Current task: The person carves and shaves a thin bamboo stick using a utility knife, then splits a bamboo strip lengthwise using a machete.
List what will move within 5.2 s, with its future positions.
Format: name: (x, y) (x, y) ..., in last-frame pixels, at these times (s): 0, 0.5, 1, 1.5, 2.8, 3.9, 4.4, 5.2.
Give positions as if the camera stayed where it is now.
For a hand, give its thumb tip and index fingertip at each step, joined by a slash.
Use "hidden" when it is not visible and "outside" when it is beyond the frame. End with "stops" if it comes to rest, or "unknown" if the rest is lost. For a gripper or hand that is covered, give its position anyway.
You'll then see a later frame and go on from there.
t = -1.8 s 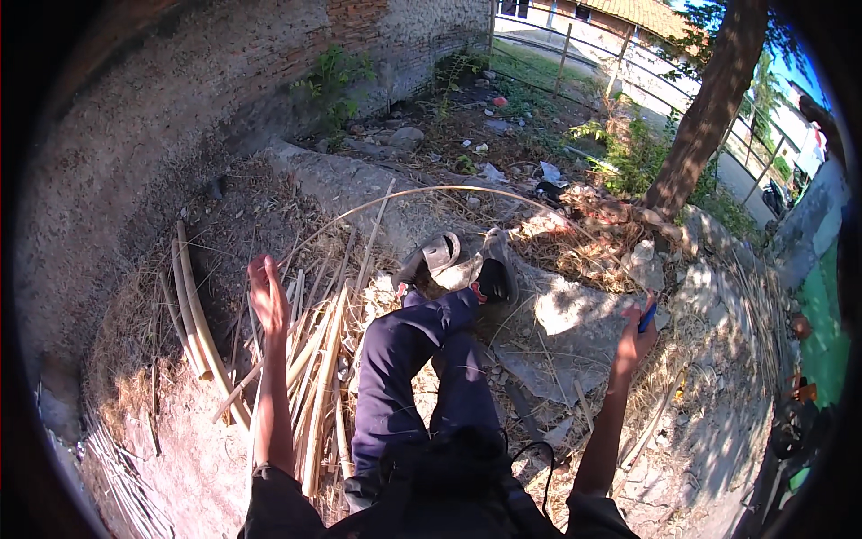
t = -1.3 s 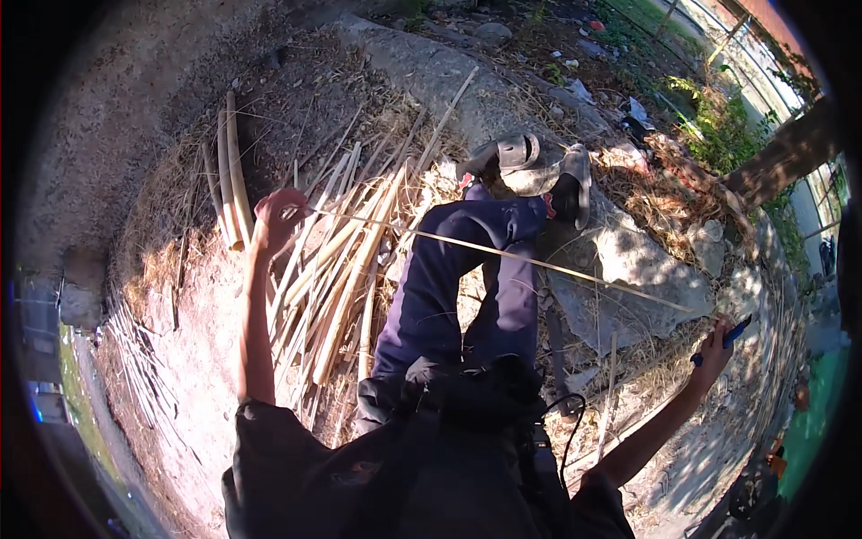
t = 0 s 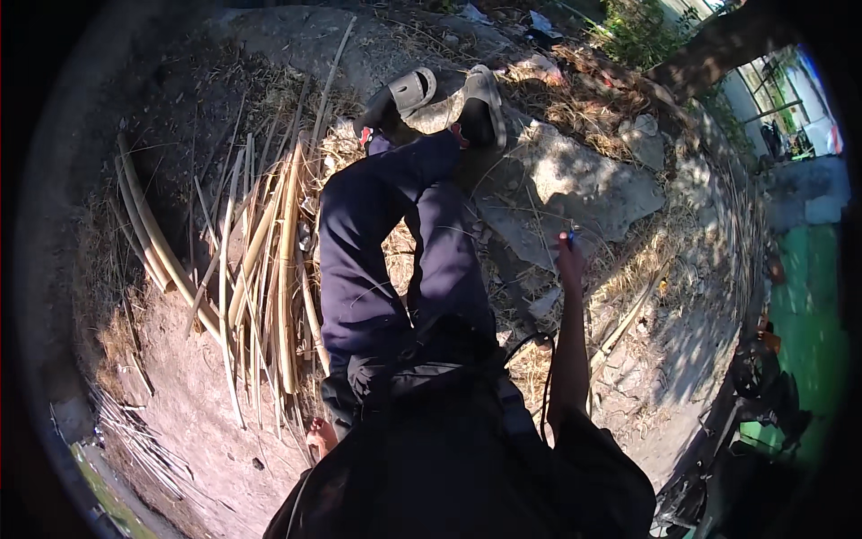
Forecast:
blue utility knife: (570, 240) (549, 299) (559, 334) (586, 330) (600, 248) (570, 355) (523, 375) (531, 374)
long flat bamboo strip: hidden hidden hidden hidden hidden (367, 239) (323, 164) (327, 180)
short bamboo strip: (578, 322) (578, 322) (578, 322) (588, 288) (598, 208) (589, 293) stops
left hand: (288, 396)/(298, 401) (297, 391)/(293, 396) (306, 316)/(306, 315) (472, 156)/(450, 130) (479, 80)/(483, 80) (105, 234)/(100, 226) (69, 265)/(55, 253) (106, 209)/(59, 208)
right hand: (563, 230)/(557, 229) (540, 294)/(539, 297) (547, 329)/(546, 329) (572, 333)/(575, 330) (580, 244)/(588, 241) (560, 355)/(562, 357) (527, 370)/(540, 372) (520, 326)/(538, 317)

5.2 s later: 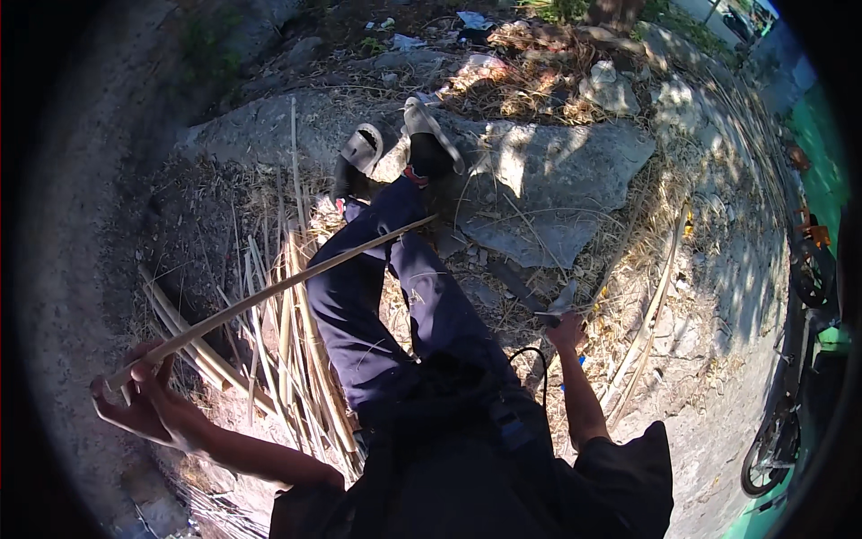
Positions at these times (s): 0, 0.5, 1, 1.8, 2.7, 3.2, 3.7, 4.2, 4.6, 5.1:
machete: (523, 292) (522, 288) (525, 297) (583, 52) (278, 84) (261, 91) (392, 27) (714, 75) hidden hidden
long flat bamboo strip: (269, 291) (190, 328) (206, 219) (240, 272) (253, 279) (233, 295) (413, 151) (537, 150) (686, 152) (648, 164)
left hand: (131, 364)/(103, 367) (179, 323)/(129, 328) (185, 154)/(181, 129) (179, 290)/(254, 148) (174, 285)/(257, 171) (153, 310)/(244, 173) (421, 242)/(391, 122) (500, 203)/(481, 202) (565, 156)/(568, 162) (578, 167)/(572, 181)
right hand: (551, 330)/(567, 314) (558, 317)/(570, 315) (554, 337)/(560, 343) (567, 361)/(553, 332) (442, 391)/(448, 362) (430, 402)/(446, 344) (515, 378)/(522, 327) (664, 381)/(651, 327) unknown

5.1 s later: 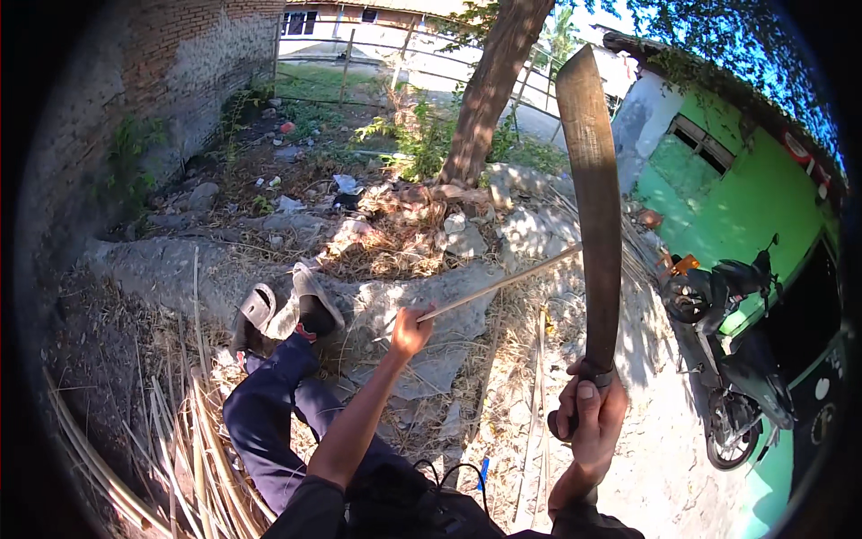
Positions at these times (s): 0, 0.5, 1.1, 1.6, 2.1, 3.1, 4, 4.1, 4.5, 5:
machete: (601, 243) (579, 238) (619, 249) (658, 239) (730, 295) (628, 256) (740, 184) (710, 159) (627, 124) (664, 96)
long flat bamboo strip: (485, 290) (476, 293) (491, 269) (525, 283) (562, 297) (512, 310) (591, 289) (580, 290) (548, 280) (537, 237)
left hand: (433, 305)/(431, 317) (437, 303)/(429, 326) (413, 341)/(400, 307) (422, 363)/(406, 321) (469, 305)/(463, 326) (440, 311)/(432, 330) (292, 385)/(266, 363) stops
right hand: (590, 379)/(574, 371) (569, 398)/(559, 389) (616, 343)/(594, 333) (665, 345)/(641, 338) (709, 394)/(684, 375) (618, 403)/(605, 397) (742, 260)/(717, 246) (725, 238)/(699, 233) (657, 161)/(638, 177) (679, 144)/(659, 152)

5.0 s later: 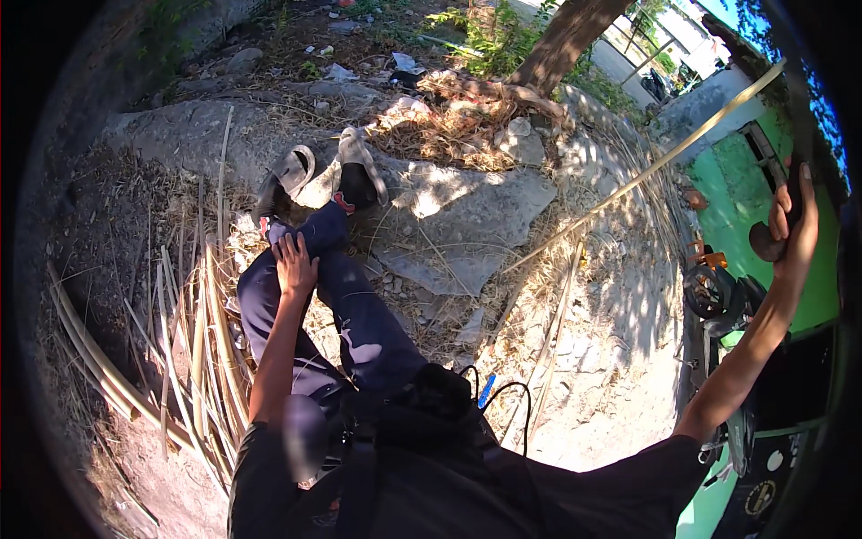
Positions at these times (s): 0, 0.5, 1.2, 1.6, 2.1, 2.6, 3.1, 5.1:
machete: (801, 121) (730, 148) (800, 172) (746, 145) (724, 150) (704, 152) (698, 166) (753, 220)
long flat bamboo strip: (646, 172) (611, 195) (643, 177) (605, 170) (590, 148) (587, 145) (596, 160) (625, 178)
right hand: (801, 168)/(779, 160) (745, 213)/(726, 217) (793, 233)/(775, 225) (749, 222)/(731, 216) (725, 219)/(708, 213) (713, 217)/(696, 216) (703, 231)/(687, 236) (743, 300)/(722, 287)

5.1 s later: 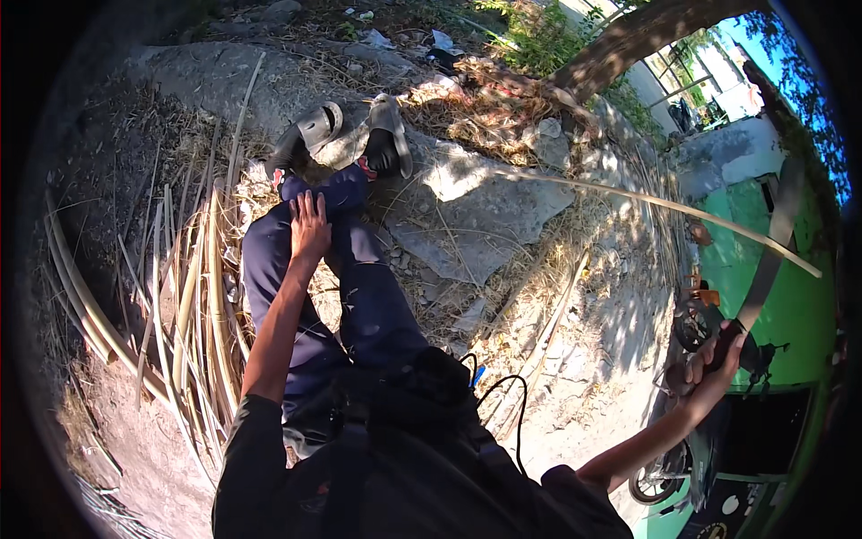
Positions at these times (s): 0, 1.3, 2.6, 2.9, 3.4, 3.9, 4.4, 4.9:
machete: (768, 269) (749, 252) (757, 241) (595, 226) (737, 214) (591, 219) (535, 218) (510, 181)
long flat bamboo strip: (660, 202) (670, 214) (662, 202) (599, 204) (713, 186) (631, 188) (596, 190) (559, 129)
right hand: (745, 340)/(727, 323) (743, 312)/(722, 305) (729, 294)/(710, 289) (594, 260)/(582, 268) (717, 271)/(698, 271) (599, 253)/(588, 264) (539, 239)/(532, 252) (509, 209)/(504, 221)

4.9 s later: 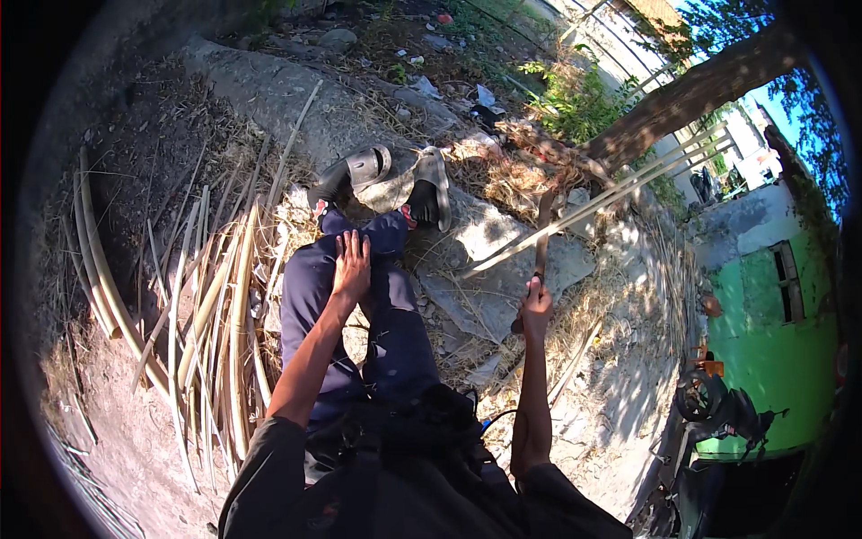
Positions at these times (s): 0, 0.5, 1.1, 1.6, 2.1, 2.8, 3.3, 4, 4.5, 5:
machete: (541, 249) (554, 208) (604, 190) (572, 226) (549, 248) (593, 259) (510, 303) (505, 302) (584, 257) (550, 259)
long flat bamboo strip: (593, 205) (601, 164) (666, 160) (636, 191) (603, 181) (648, 203) (551, 192) (647, 252) (664, 230) (653, 236)
left hand: (364, 267)/(363, 236) (365, 269)/(363, 237) (365, 270)/(362, 238) (365, 272)/(363, 238) (362, 268)/(362, 239) (406, 231)/(393, 207) (623, 129)/(592, 119) (614, 306)/(629, 243) (515, 221)/(501, 153) (370, 252)/(352, 227)
right hand: (538, 276)/(531, 286) (556, 225)/(549, 236) (583, 230)/(574, 237) (557, 254)/(547, 259) (536, 278)/(533, 281) (563, 305)/(554, 303) (501, 347)/(504, 344) (498, 338)/(500, 339) (570, 299)/(564, 305) (537, 285)/(529, 292)

